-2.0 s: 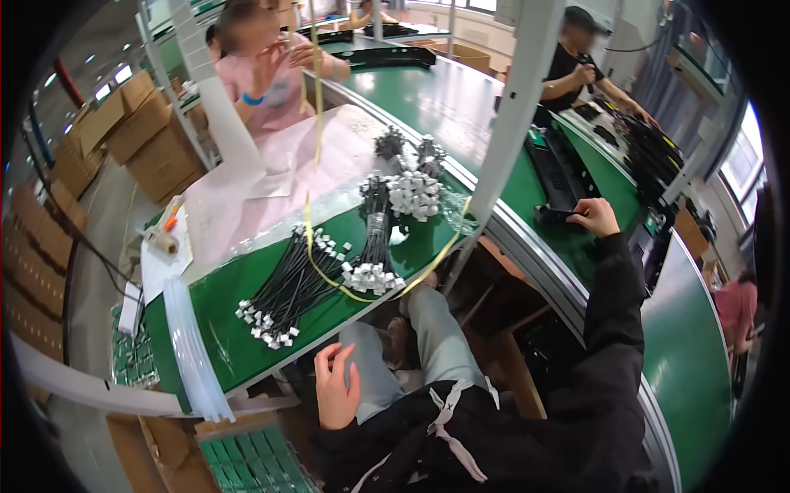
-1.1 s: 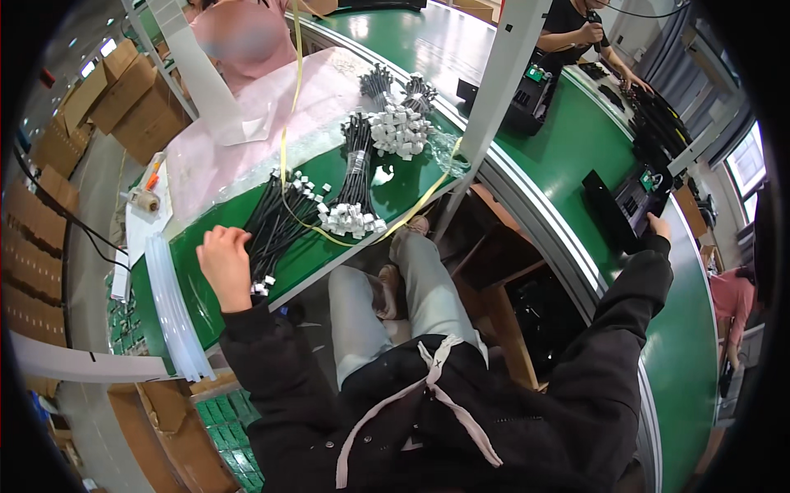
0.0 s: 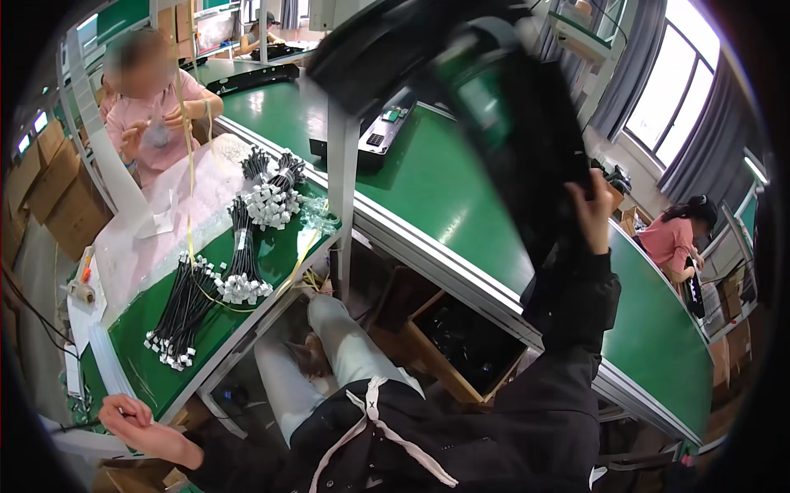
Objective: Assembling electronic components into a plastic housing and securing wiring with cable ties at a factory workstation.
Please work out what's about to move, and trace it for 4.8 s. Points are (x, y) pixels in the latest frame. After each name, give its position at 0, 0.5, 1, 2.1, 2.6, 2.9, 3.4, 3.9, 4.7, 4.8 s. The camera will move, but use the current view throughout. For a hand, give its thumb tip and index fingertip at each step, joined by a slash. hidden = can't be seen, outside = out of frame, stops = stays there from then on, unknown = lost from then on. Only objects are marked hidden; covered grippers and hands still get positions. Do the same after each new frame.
black plastic housing with circuit board: (525, 142) (323, 386) (308, 372) (300, 362) stops
black cable with white connectors: (77, 426) (204, 458) (249, 411) (245, 403) (230, 402) (229, 411) (238, 411) stops
left hand: (111, 419)/(121, 407) (247, 475)/(218, 458) (263, 436)/(253, 435) (235, 419)/(231, 425) (236, 393)/(232, 396) (251, 397)/(247, 399) stops
right hand: (568, 184)/(577, 172) (366, 323)/(356, 312) (344, 325)/(334, 313) (272, 387)/(267, 380) (269, 398)/(266, 393) (269, 401)/(267, 396) stops

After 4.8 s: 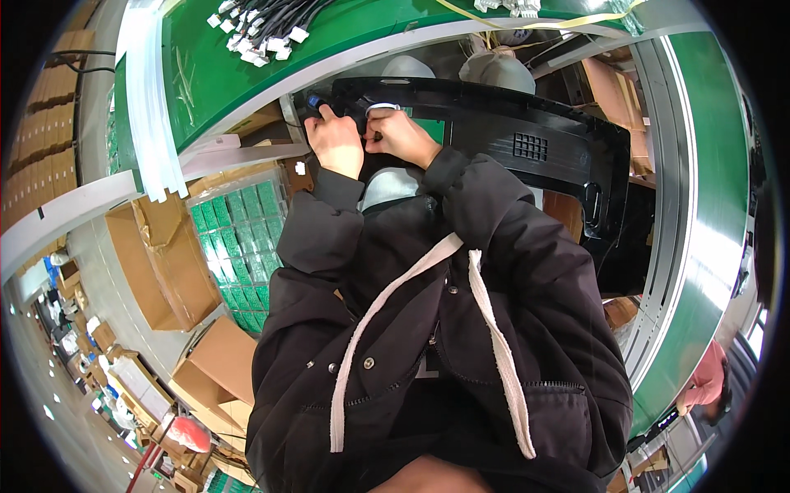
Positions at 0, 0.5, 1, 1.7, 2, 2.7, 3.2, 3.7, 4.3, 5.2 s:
black cable with white connectors: (323, 139) (327, 138) (333, 137) (327, 140) (328, 139) (337, 134) (336, 137) (332, 138) (327, 154) (333, 175)
left hand: (352, 133)/(342, 130) (353, 134)/(342, 131) (356, 132)/(347, 132) (349, 137)/(345, 139) (349, 136)/(346, 137) (352, 131)/(350, 135) (351, 130)/(349, 135) (352, 132)/(349, 135) (351, 148)/(350, 146) (364, 161)/(358, 155)
right hand: (371, 150)/(373, 138) (371, 150)/(375, 140) (378, 148)/(381, 139) (381, 143)/(386, 136) (383, 143)/(387, 136) (380, 144)/(384, 135) (379, 142)/(383, 134) (381, 141)/(384, 133) (380, 152)/(377, 140) (380, 163)/(380, 153)

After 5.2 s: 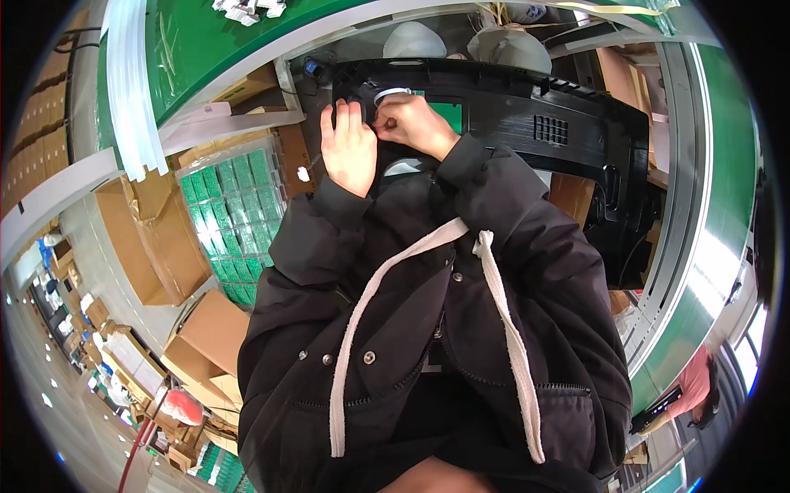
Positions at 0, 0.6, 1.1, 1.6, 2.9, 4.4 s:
black plastic housing with circuit board: (494, 121) (496, 124) (498, 124) (500, 124) (499, 120) (660, 283)
black cable with white connectors: (328, 145) (328, 131) (329, 130) (327, 136) (337, 116) (307, 155)
left hand: (363, 131)/(356, 125) (369, 125)/(375, 119) (372, 125)/(379, 112) (381, 121)/(378, 108) (342, 132)/(326, 133) (184, 111)/(193, 64)
right hand: (380, 135)/(380, 123) (447, 126)/(449, 112) (438, 131)/(440, 117) (437, 132)/(436, 118) (384, 109)/(388, 101) unknown

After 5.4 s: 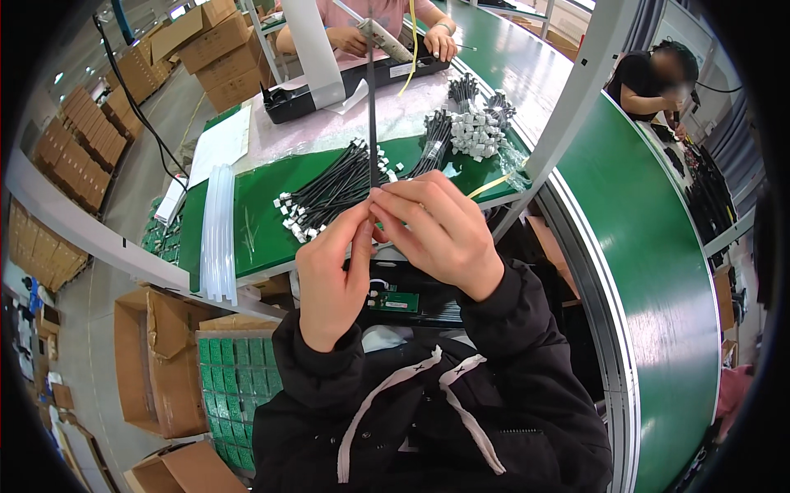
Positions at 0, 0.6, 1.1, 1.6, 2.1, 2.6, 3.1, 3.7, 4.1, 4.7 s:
long yellow tape backing strip: (373, 160) (415, 162) (409, 109) (408, 114) (408, 115) (405, 125) (350, 133) (400, 170) stops
short piece of black tape: (374, 179) (421, 173) (456, 157) (430, 140) (426, 143) (428, 138) (445, 190) (474, 204) (408, 260) (368, 286)
left hand: (367, 227)/(373, 202) (396, 190)/(412, 174) (406, 124)/(435, 131) (407, 127)/(432, 130) (404, 131)/(432, 132) (433, 147)/(431, 142) (351, 150)/(356, 141) (390, 260)/(388, 258) (392, 280)/(393, 267) (373, 305)/(366, 288)
right hand: (388, 212)/(382, 196) (437, 179)/(436, 175) (474, 163)/(470, 161) (439, 152)/(447, 140) (437, 153)/(441, 141) (431, 149)/(429, 145) (446, 181)/(427, 154) (457, 220)/(459, 192) (421, 275)/(421, 266) (385, 297)/(366, 282)

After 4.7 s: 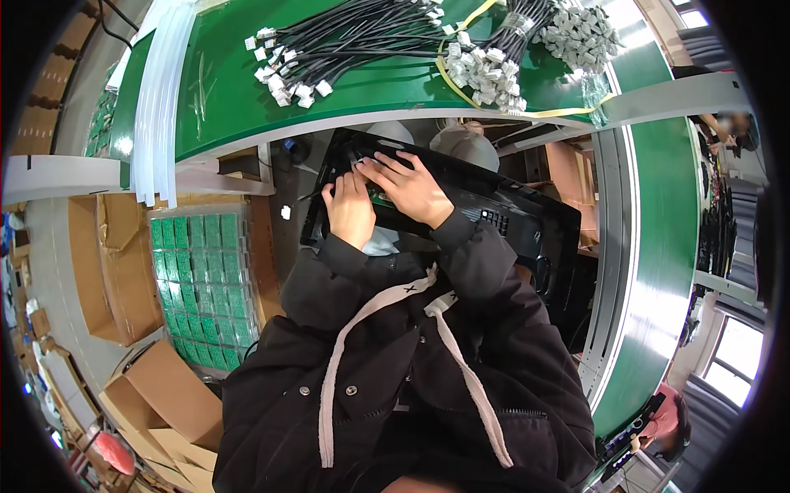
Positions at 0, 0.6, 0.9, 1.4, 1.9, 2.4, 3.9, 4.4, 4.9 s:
black plastic housing with circuit board: (451, 207) (447, 209) (447, 207) (445, 206) (447, 207) (448, 205) (725, 275) (652, 245) (667, 192)
left hand: (363, 193)/(357, 170) (374, 191)/(364, 167) (376, 192)/(366, 169) (378, 192)/(370, 171) (378, 193)/(369, 176) (369, 194)/(364, 176) (459, 245)/(494, 227) (296, 63)/(295, 42) (323, 68)/(318, 57)
right hand: (381, 187)/(362, 165) (385, 169)/(374, 151) (378, 156)/(376, 156) (375, 155)/(373, 156) (371, 163)/(369, 157) (360, 149)/(363, 145) (732, 312)/(730, 309) (690, 218)/(689, 220) (698, 222)/(694, 225)

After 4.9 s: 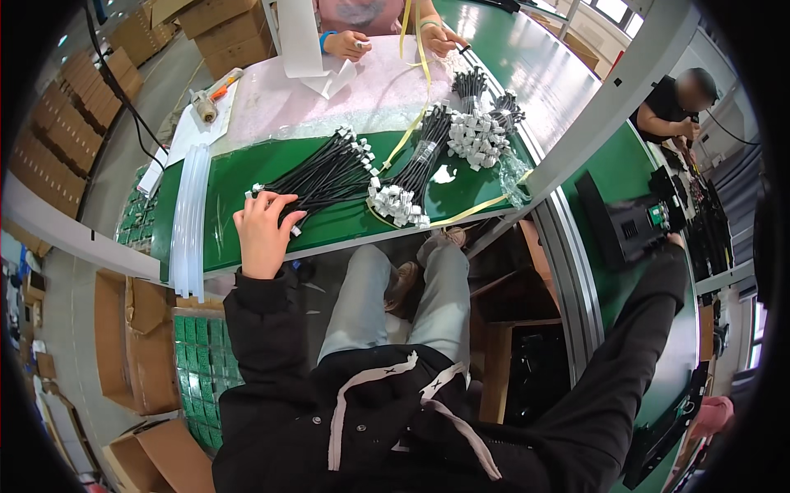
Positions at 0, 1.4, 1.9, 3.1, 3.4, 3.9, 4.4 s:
black plastic housing with circuit board: (630, 224) (624, 135) (624, 135) (624, 135) hidden hidden hidden
black plastic housing with circuit board: (664, 426) (664, 426) (655, 386) (421, 355) (418, 325) (425, 322) (425, 322)
black cable with white connectors: (315, 203) (659, 322) hidden (465, 322) (464, 275) (320, 323) (323, 318)
left hand: (298, 211)/(293, 201) (470, 374)/(491, 337) (453, 352)/(469, 319) (284, 339)/(286, 327) (307, 322)/(305, 316) (358, 328)/(362, 311) (332, 319)/(333, 312)
right hand: (666, 233)/(663, 238) (653, 348)/(652, 363) (653, 417)/(651, 423) (504, 339)/(510, 333) (483, 295)/(494, 293) (367, 331)/(375, 323) (359, 320)/(355, 307)

